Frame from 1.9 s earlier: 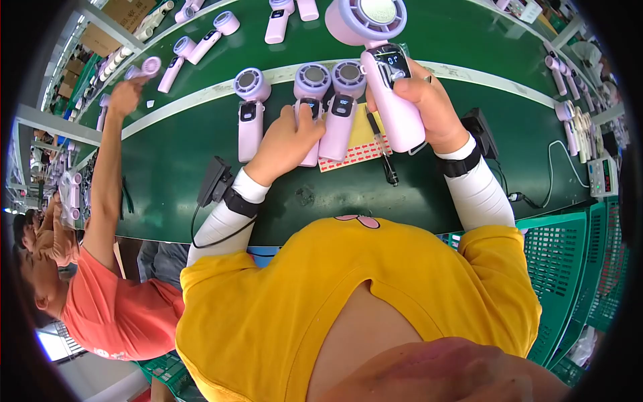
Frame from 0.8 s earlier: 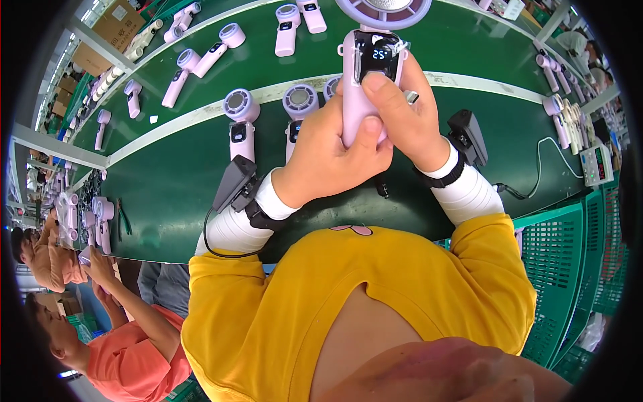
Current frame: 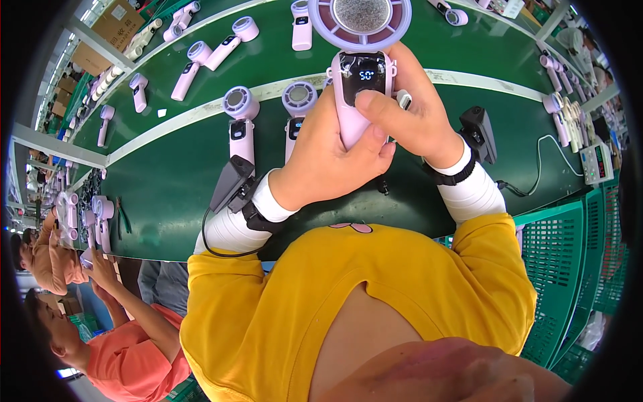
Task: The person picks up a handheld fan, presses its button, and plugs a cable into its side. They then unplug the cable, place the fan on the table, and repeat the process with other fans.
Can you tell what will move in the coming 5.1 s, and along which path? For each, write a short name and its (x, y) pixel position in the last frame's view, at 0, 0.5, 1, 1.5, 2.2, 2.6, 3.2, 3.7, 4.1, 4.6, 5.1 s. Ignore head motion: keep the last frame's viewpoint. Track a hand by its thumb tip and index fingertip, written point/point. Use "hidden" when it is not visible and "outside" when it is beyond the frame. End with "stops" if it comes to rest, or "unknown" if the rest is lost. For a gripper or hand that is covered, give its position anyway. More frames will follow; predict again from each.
lilac handheld fan: (362, 68) (395, 93) (382, 101) (409, 89) (400, 121) (363, 108) (239, 389) (241, 397) (366, 95) (354, 59) (329, 67)
white charging cable: (403, 98) (442, 131) (433, 126) (457, 128) (449, 153) (443, 141) (463, 145) (460, 144) (444, 157) (389, 59) (434, 170)
left hand: (390, 130)/(374, 95) (395, 158)/(387, 120) (383, 146)/(388, 116) (391, 148)/(374, 107) (400, 161)/(400, 125) (339, 101)/(381, 93) (152, 347)/(117, 255) (220, 368)/(163, 314) (357, 129)/(375, 81) (364, 134)/(373, 73) (352, 115)/(337, 50)
right hand: (363, 101)/(355, 43) (494, 34)/(446, 1) (440, 26)/(405, 20) (503, 42)/(452, 4) (508, 101)/(457, 44) (440, 38)/(420, 23) (486, 40)/(451, 53) (499, 38)/(465, 36) (430, 84)/(419, 108) (394, 80)/(394, 94) (393, 84)/(389, 95)

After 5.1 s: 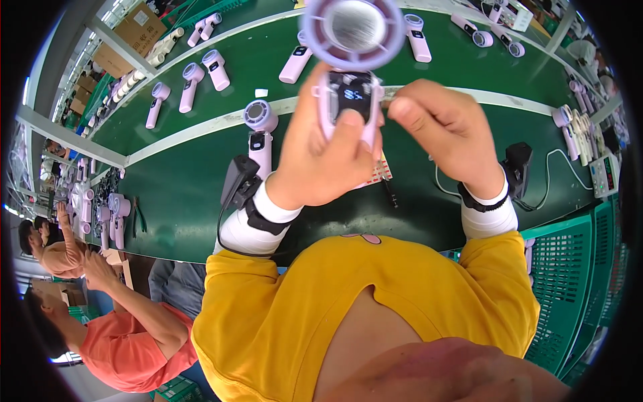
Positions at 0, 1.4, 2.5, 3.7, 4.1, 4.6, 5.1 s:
lilac handheld fan: (352, 85) hidden (426, 35) stops
lilac handheld fan: (360, 138) (360, 138) (392, 112) (158, 251) (153, 335) (341, 95) (362, 97)
white charging cable: (438, 179) (489, 130) (447, 126) (453, 169) (447, 178) (442, 173) (399, 115)
left hand: (369, 128)/(359, 72) (317, 28)/(308, 25) (396, 159)/(374, 126) (185, 334)/(165, 202) (195, 397)/(102, 289) (322, 106)/(352, 73) (357, 150)/(372, 82)
right hand: (405, 103)/(401, 113) (598, 104)/(571, 83) (483, 52)/(436, 31) (439, 94)/(412, 52) (406, 79)/(399, 78) (415, 95)/(407, 109) (401, 121)/(407, 134)

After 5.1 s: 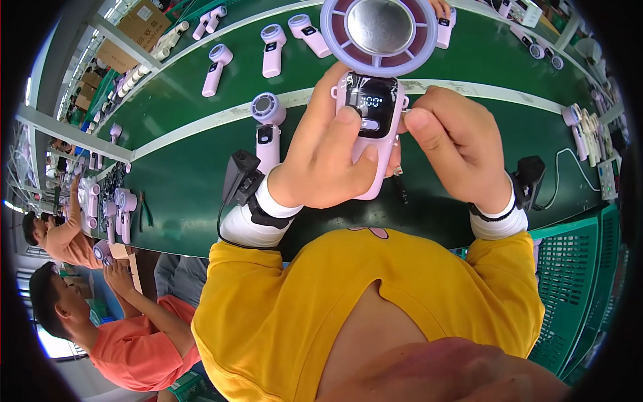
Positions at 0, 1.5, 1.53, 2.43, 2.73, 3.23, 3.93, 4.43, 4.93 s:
lilac handheld fan: (372, 95) (395, 43) (397, 41) (414, 34) stops
lilac handheld fan: (443, 28) (443, 28) (443, 28) (443, 28) (468, 42) (343, 54) (306, 112) (343, 127) (401, 127)
white charging cable: (408, 113) (523, 133) (527, 132) (473, 128) (462, 141) (409, 151) (406, 143) (404, 151) (450, 145)
left hand: (366, 147)/(381, 80) (408, 57)/(406, 58) (405, 54)/(400, 54) (364, 165)/(381, 140) (279, 162)/(288, 144) (363, 101)/(366, 82) (328, 144)/(322, 114) (354, 163)/(359, 134) (394, 179)/(387, 151)

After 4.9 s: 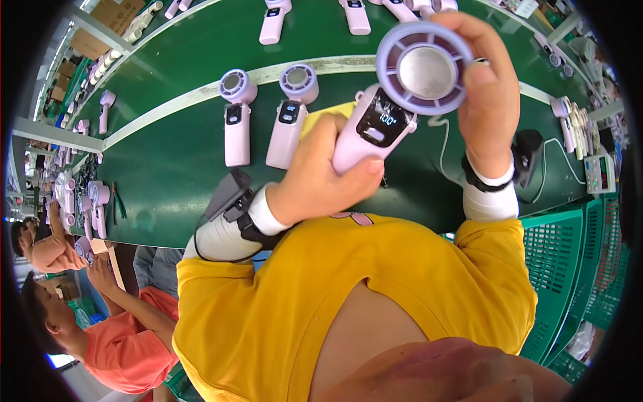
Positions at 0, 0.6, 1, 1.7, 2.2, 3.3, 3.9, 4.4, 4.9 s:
lilac handheld fan: (390, 109) (442, 119) (89, 253) (354, 74) (423, 156) (109, 327) outside outside outside
lilac handheld fan: (290, 114) (290, 114) (290, 114) (290, 114) (290, 114) (290, 114) (290, 114) (290, 114) (297, 99)
white charging cable: (444, 131) (448, 116) (371, 47) (371, 76) (448, 193) (451, 139) (510, 131) (511, 122) (393, 126)
left hand: (376, 164)/(369, 133) (388, 166)/(396, 114) outside/(81, 275) (251, 83)/(312, 60) (336, 139)/(379, 71) outside/(72, 353) (321, 6)/(315, 4) (328, 15)/(313, 10) (309, 136)/(292, 131)
right hand: (459, 50)/(422, 34) (479, 90)/(440, 24) (369, 62)/(365, 55) (396, 88)/(382, 99) (413, 132)/(412, 131) (448, 46)/(430, 53) (591, 100)/(567, 81) (595, 101)/(563, 72) (383, 40)/(369, 50)

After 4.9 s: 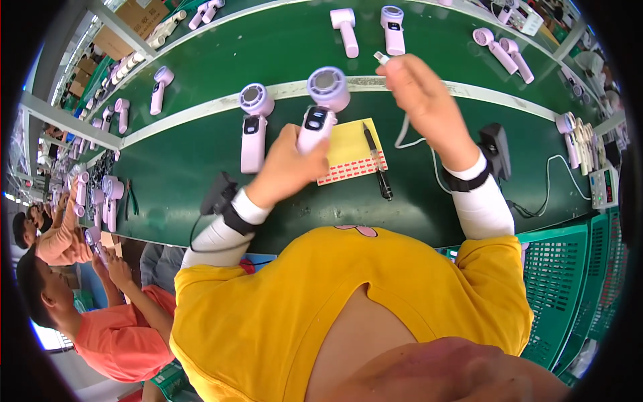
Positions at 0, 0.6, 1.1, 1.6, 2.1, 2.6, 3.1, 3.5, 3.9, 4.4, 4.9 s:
lilac handheld fan: (318, 116) (413, 150) (152, 222) (113, 254) (348, 132) (313, 9) (235, 42) (221, 58) (116, 287) hidden (311, 12)
white charging cable: (404, 143) (435, 202) (393, 75) (381, 82) (387, 121) (403, 100) (333, 87) (305, 85) (325, 74) (343, 62) (385, 132)
left hand: (327, 150)/(312, 146) (393, 187)/(392, 126) (199, 262)/(232, 141) (126, 354)/(79, 273) (329, 126)/(365, 106) (327, 67)/(349, 39) (294, 111)/(296, 43) (277, 114)/(269, 43) (120, 288)/(81, 207) (301, 29)/(301, 28) (342, 35)/(323, 24)
right hand: (396, 66)/(384, 74) (460, 60)/(414, 57) (417, 80)/(399, 74) (381, 93)/(383, 93) (409, 126)/(404, 139) (372, 74)/(385, 87) (328, 97)/(338, 107) (297, 94)/(313, 106) (332, 77)/(344, 91) (338, 74)/(351, 83) (350, 85)/(359, 90)

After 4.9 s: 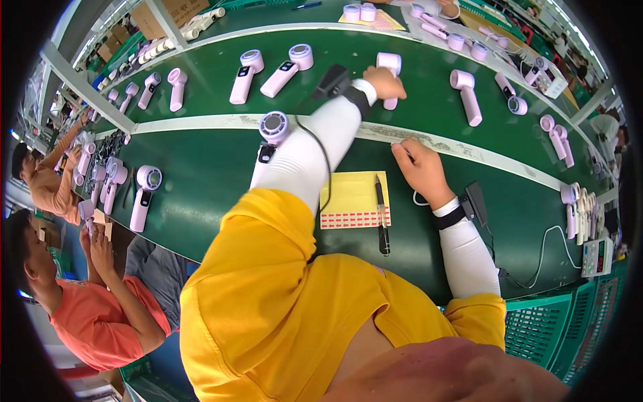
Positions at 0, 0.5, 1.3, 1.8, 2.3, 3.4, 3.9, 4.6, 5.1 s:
lilac handheld fan: (389, 78) (402, 83) stops
lilac handheld fan: (286, 70) (296, 70) (388, 228) (362, 216) (158, 369) (356, 235) (356, 173) (98, 233) (391, 85)
white charging cable: (416, 199) (413, 205) (421, 264) (420, 226) (423, 226) (399, 244) (407, 259) (424, 237) (501, 232)
left hand: (393, 89)/(377, 71) (298, 91)/(291, 88) (371, 245)/(376, 204) (344, 243)/(398, 195) (159, 387)/(98, 349) (324, 238)/(357, 157) (339, 214)/(343, 121) (114, 332)/(90, 263) (396, 97)/(395, 86)
right hand: (396, 148)/(402, 153) (388, 155)/(395, 159) (493, 159)/(437, 132) (485, 166)/(473, 119) (464, 151)/(445, 129) (394, 265)/(402, 256) (390, 205)/(393, 206) (442, 161)/(430, 156) unknown

